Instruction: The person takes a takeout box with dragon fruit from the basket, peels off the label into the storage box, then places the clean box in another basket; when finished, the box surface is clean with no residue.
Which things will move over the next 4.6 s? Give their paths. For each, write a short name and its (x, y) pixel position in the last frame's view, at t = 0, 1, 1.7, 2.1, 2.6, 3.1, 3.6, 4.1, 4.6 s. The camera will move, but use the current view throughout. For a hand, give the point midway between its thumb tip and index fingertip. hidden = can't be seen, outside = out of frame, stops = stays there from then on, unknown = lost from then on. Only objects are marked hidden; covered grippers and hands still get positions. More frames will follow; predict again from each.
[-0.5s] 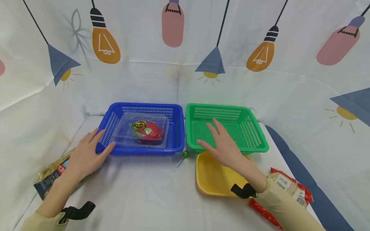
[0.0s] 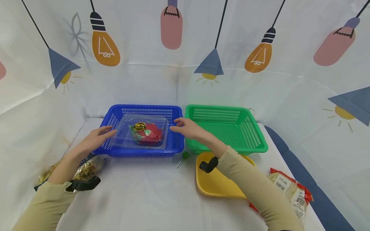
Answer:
clear takeout box with dragon fruit: (142, 132) (142, 132) (143, 132) (142, 130) (142, 127) (144, 126) (142, 130) (141, 139) (141, 155)
round black and yellow sticker label: (140, 126) (139, 127) (141, 127) (140, 126) (139, 121) (141, 120) (140, 124) (139, 133) (138, 150)
left hand: (112, 129) (117, 125) (119, 127) (117, 126) (116, 119) (117, 116) (113, 119) (110, 127) (111, 143)
right hand: (172, 125) (163, 120) (163, 121) (164, 119) (164, 114) (167, 113) (170, 115) (170, 123) (171, 137)

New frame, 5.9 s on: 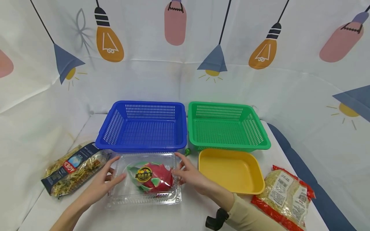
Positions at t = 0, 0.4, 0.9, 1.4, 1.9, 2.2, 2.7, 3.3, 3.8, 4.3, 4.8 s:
round black and yellow sticker label: (144, 174) (145, 173) (145, 172) (145, 172) (145, 172) (146, 172) (145, 172) (145, 172) (148, 172) (157, 171) (182, 161)
right hand: (172, 164) (172, 163) (173, 163) (153, 170) (147, 170) (147, 171) (147, 169) (147, 168) (150, 171) (158, 173) (184, 165)

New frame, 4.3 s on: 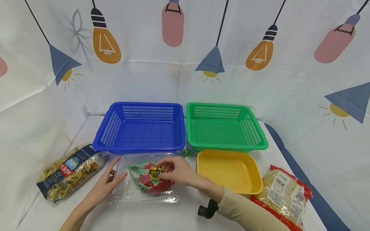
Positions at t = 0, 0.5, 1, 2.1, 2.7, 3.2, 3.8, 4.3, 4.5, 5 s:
round black and yellow sticker label: (156, 172) (181, 162) (201, 157) (208, 168) stops
right hand: (157, 175) (183, 166) (205, 161) (211, 170) (208, 171) (214, 171) (220, 171) (195, 167) (182, 167) (174, 165)

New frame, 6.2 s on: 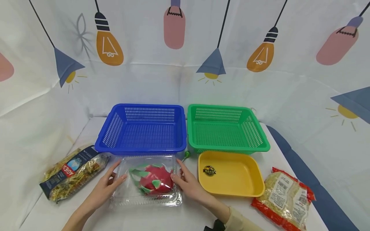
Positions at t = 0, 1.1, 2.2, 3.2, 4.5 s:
clear takeout box with dragon fruit: (147, 180) (169, 178) (199, 150) (213, 126) (223, 131)
left hand: (122, 169) (138, 167) (171, 141) (188, 117) (203, 125)
right hand: (174, 168) (199, 161) (231, 139) (240, 116) (246, 128)

